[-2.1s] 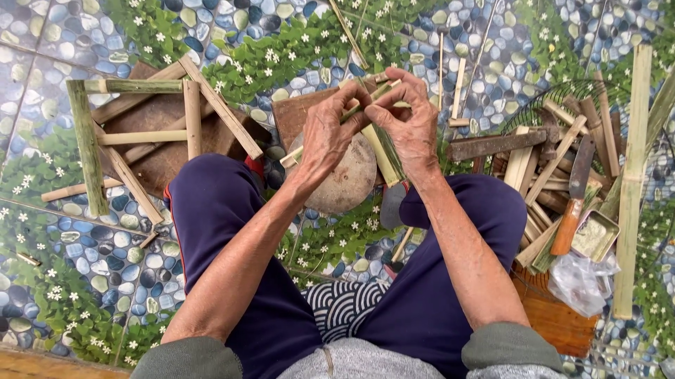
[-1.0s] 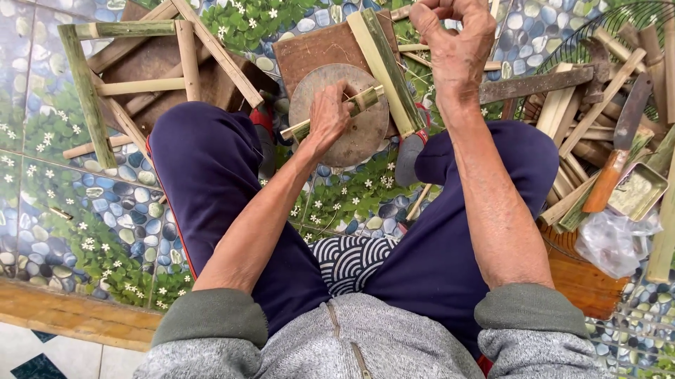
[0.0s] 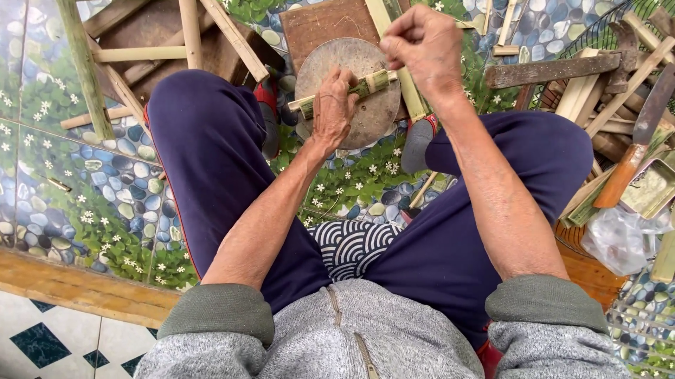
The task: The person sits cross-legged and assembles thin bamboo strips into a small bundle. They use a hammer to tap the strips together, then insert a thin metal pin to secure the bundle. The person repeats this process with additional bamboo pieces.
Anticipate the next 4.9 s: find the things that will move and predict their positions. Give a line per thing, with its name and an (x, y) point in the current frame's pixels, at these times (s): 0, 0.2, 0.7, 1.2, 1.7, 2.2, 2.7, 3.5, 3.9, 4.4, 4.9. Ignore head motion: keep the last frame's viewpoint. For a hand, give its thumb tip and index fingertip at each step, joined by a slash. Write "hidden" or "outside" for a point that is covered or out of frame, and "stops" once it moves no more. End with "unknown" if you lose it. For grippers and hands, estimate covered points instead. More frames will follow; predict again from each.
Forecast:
left hand: (353, 98)/(353, 85) (347, 100)/(351, 84) (346, 96)/(350, 85) (349, 91)/(350, 87) (348, 89)/(347, 89) (336, 96)/(341, 85) (336, 101)/(342, 87) (357, 104)/(361, 88) (365, 97)/(367, 87) (370, 92)/(368, 84) (366, 86)/(366, 87)
right hand: (381, 40)/(387, 37) (370, 69)/(373, 69) (369, 79)/(369, 81) (367, 82)/(369, 83) (364, 86)/(367, 89) (365, 86)/(370, 90) (365, 84)/(370, 87) (365, 95)/(370, 95) (364, 91)/(372, 89) (363, 90)/(372, 84) (364, 89)/(371, 81)

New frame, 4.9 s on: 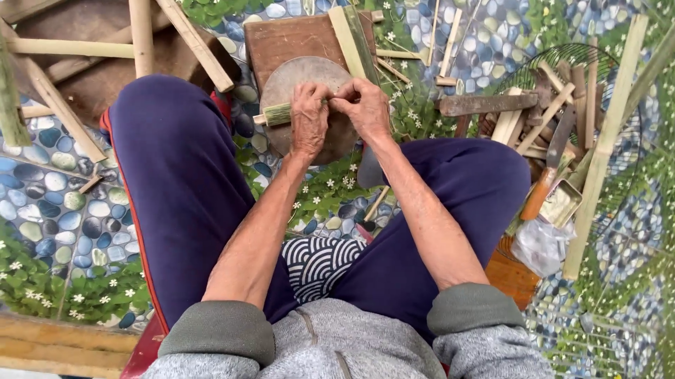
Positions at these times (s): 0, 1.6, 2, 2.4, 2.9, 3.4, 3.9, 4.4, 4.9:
claw hammer with wooden handle: (496, 103) (480, 108) (490, 99) (357, 149) stops
left hand: (330, 99)/(330, 101) (328, 107)/(323, 110) (328, 105)/(325, 106) (330, 102)/(326, 105) (331, 99)/(329, 103) (317, 93)/(325, 96) (314, 94)/(325, 95) (316, 102)/(327, 95) (319, 104)/(324, 99)
right hand: (329, 102)/(336, 95) (479, 95)/(488, 105) (484, 89)/(508, 99) (347, 138)/(355, 130) (352, 133)/(360, 123) (347, 132)/(365, 135) (345, 138)/(365, 123) stops

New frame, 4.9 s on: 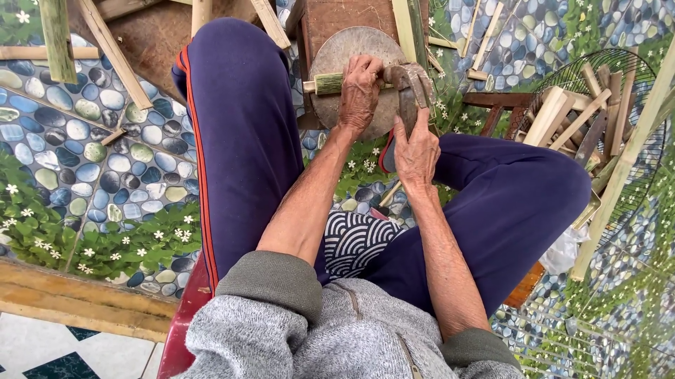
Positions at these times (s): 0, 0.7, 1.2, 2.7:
right hand: (398, 117)/(418, 107) (399, 117)/(417, 111) (400, 116)/(417, 107) (407, 121)/(417, 121)

